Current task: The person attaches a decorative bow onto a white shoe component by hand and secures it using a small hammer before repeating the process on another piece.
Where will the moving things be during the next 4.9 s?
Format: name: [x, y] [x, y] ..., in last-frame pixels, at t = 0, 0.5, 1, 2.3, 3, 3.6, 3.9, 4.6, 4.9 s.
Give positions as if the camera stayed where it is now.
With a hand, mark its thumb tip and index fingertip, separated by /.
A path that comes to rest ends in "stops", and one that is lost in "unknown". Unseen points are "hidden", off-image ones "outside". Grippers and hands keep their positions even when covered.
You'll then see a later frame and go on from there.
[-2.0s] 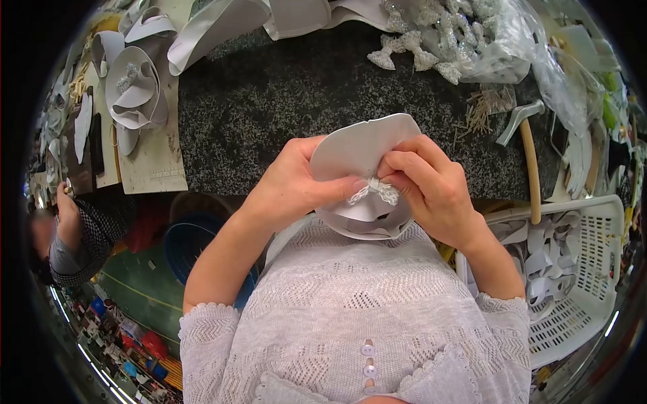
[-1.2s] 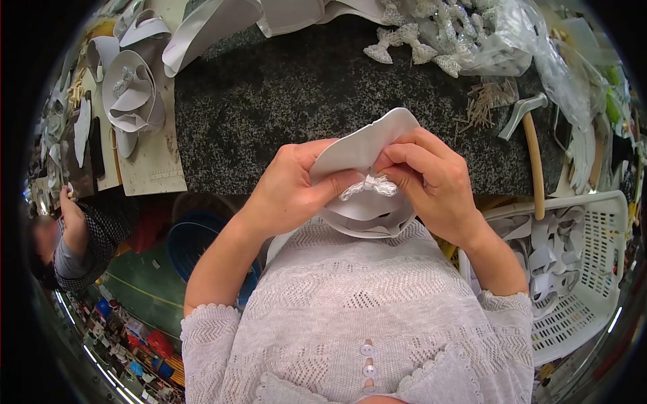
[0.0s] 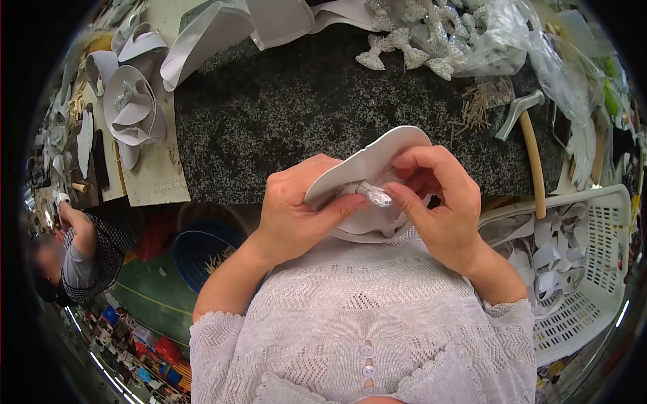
white shoe upper: [366, 174] [372, 171] [370, 168] [370, 164] [368, 167] [373, 205] [373, 229] [342, 122] [345, 132]
left hand: [363, 203]/[362, 179] [360, 197]/[359, 168] [362, 194]/[357, 165] [364, 189]/[360, 161] [360, 198]/[358, 163] [359, 215]/[363, 191] [360, 230]/[366, 202] [333, 171]/[352, 159] [328, 184]/[343, 169]
right hand: [387, 187]/[395, 170] [376, 209]/[382, 181] [382, 202]/[378, 175] [378, 201]/[374, 172] [375, 207]/[372, 181] [403, 187]/[417, 165] [405, 235]/[400, 217] [504, 119]/[519, 95] [522, 129]/[539, 114]

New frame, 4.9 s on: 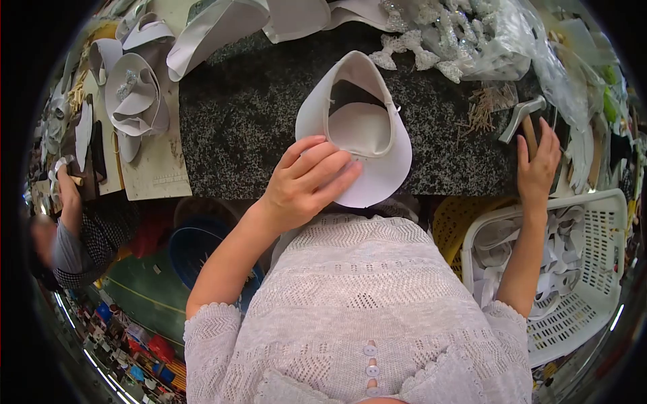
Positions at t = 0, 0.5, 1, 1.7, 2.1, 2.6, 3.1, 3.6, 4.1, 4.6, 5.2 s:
white shoe upper: [356, 129] [353, 126] [353, 124] [353, 126] [355, 125] [355, 125] [353, 125] [347, 118] [328, 133] [352, 170] [351, 179]
small wooden-handled hammer: [529, 131] [426, 183] [420, 173] [421, 169] [421, 180] [422, 175] [422, 171] [417, 160] [377, 78] [419, 141] [412, 164]
left hand: [338, 180]/[354, 165] [331, 177]/[347, 161] [329, 184]/[348, 160] [325, 186]/[348, 160] [331, 187]/[349, 162] [330, 185]/[347, 160] [332, 189]/[348, 162] [310, 172]/[323, 140] [274, 170]/[290, 150] [327, 197]/[338, 166] [323, 201]/[333, 175]
right hand: [524, 133]/[541, 119] [415, 177]/[412, 163] [404, 174]/[406, 163] [402, 177]/[411, 167] [406, 178]/[411, 171] [401, 176]/[408, 169] [405, 176]/[407, 169] [394, 171]/[396, 155] [360, 102]/[360, 89] [391, 156]/[386, 143] [388, 176]/[390, 164]

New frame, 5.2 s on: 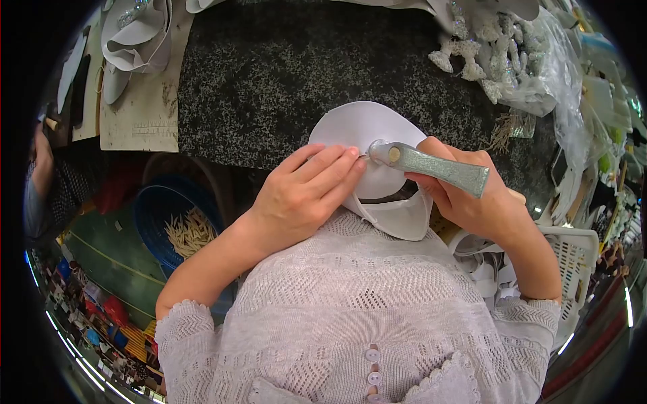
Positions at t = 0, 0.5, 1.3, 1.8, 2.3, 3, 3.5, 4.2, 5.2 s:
white shoe upper: [378, 170] [391, 187] [375, 250] [372, 244] [391, 173] [398, 176] [397, 170] [361, 136] [324, 91]
sparkly silver bow: hidden hidden [373, 236] [382, 233] hidden hidden hidden hidden [309, 58]
small wooden-handled hammer: [435, 168] [443, 102] [447, 112] stops
left hand: [340, 186]/[360, 161] [358, 184]/[368, 139] [337, 273]/[354, 258] [336, 255]/[360, 237] [372, 166]/[370, 140] [391, 179]/[392, 147] [389, 169]/[391, 141] [168, 108]/[353, 70] [305, 83]/[307, 67]
right hand: [418, 176]/[422, 164] [433, 102]/[436, 76] [382, 248]/[351, 208] [380, 239]/[369, 218] [430, 197]/[415, 148] [412, 180]/[401, 158] [413, 170]/[401, 146] [418, 152]/[436, 131] [347, 42]/[354, 48]

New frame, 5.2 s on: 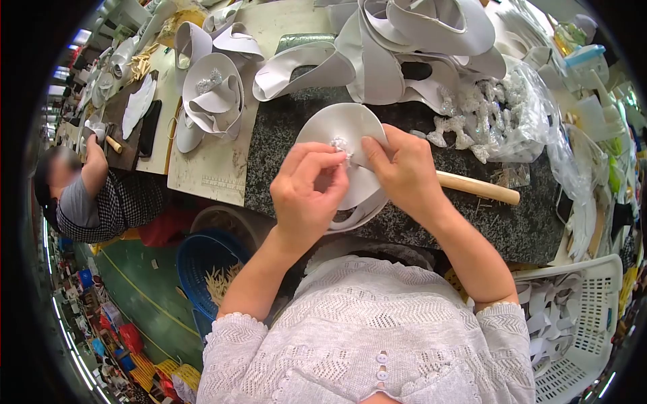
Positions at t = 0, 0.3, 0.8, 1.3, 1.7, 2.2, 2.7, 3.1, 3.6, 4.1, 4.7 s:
white shoe upper: [352, 170] [357, 174] [357, 178] [356, 173] [350, 199] [360, 213] [369, 228] [368, 232] [376, 244] [377, 244] [371, 245]
sparkly silver bow: [342, 149] [350, 152] [349, 166] [358, 172] hidden hidden hidden hidden hidden hidden hidden
left hand: [340, 165]/[341, 155] [350, 169]/[353, 165] [344, 181]/[339, 174] [338, 191]/[324, 165] [340, 203]/[328, 200] [342, 210]/[335, 203] [368, 232]/[363, 212] [369, 237]/[366, 215] [369, 256]/[369, 236] [372, 250]/[373, 236] [367, 246]/[366, 241]
right hand: [363, 138]/[370, 140] [356, 134]/[368, 140] [365, 142]/[369, 142] [374, 151]/[376, 143] [378, 235]/[366, 220] [401, 210]/[384, 189] [388, 227]/[384, 216] [388, 226]/[392, 213] [385, 235]/[392, 225] [386, 237]/[393, 223] [390, 250]/[390, 227]

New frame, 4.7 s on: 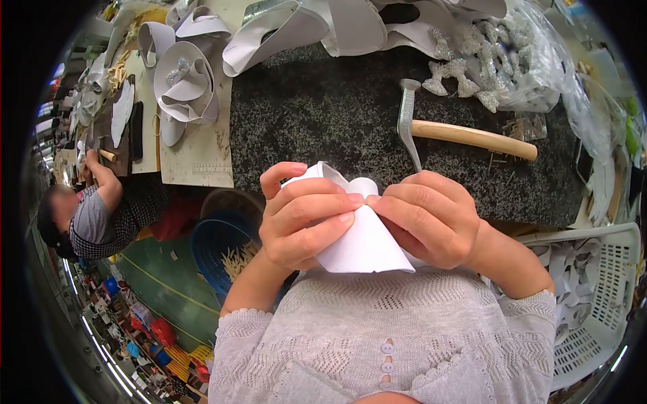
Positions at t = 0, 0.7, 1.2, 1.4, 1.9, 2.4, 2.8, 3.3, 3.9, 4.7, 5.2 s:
white shoe upper: [359, 222] [326, 154] [319, 154] [319, 156] [319, 157] [320, 159] [321, 158] [322, 156] [325, 152] [327, 145] [324, 144]
small wooden-handled hammer: [451, 133] [446, 134] [400, 153] [388, 142] [392, 140] [370, 151] [383, 152] [397, 182] [405, 178] [402, 167] [391, 173]
left hand: [354, 224]/[349, 220] [334, 196]/[346, 178] [330, 202]/[340, 180] [334, 205]/[342, 182] [338, 205]/[341, 185] [337, 209]/[342, 189] [337, 206]/[345, 189] [342, 205]/[346, 191] [339, 201]/[347, 183] [342, 192]/[348, 180] [341, 190]/[344, 181]
right hand: [385, 224]/[379, 199] [435, 137]/[417, 111] [383, 173]/[373, 160] [376, 163]/[372, 152] [367, 148]/[384, 161] [359, 176]/[352, 167] [370, 174]/[359, 165] [380, 189]/[362, 172] [387, 183]/[377, 170] [387, 170]/[360, 159] [370, 182]/[354, 165]

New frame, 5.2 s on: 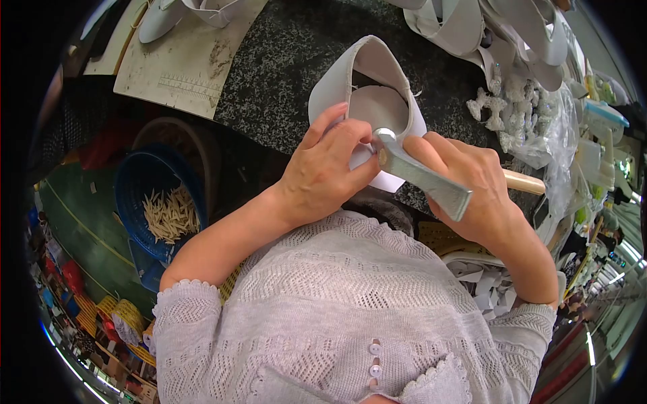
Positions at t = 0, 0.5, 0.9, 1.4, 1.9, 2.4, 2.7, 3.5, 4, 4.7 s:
white shoe upper: [368, 111] [371, 113] [372, 112] [376, 115] [421, 147] [416, 168] [413, 166] [412, 162] stops
small wooden-handled hammer: [443, 176] [444, 169] [451, 157] [448, 163] [472, 163] [473, 178] [468, 184] [453, 193] [457, 189] [473, 155]
left hand: [366, 167]/[372, 159] [366, 170]/[380, 156] [362, 169]/[379, 158] [366, 169]/[385, 156] [386, 126]/[431, 109] [394, 165]/[426, 148] [392, 169]/[421, 148] [393, 169]/[413, 145] [390, 170]/[412, 147] [388, 168]/[407, 147]
right hand: [416, 174]/[415, 153] [424, 162]/[418, 149] [427, 161]/[423, 147] [426, 161]/[430, 151] [449, 165]/[452, 154] [453, 177]/[456, 166] [449, 177]/[457, 168] [443, 188]/[452, 171] [446, 189]/[452, 169] [452, 163]/[450, 151]

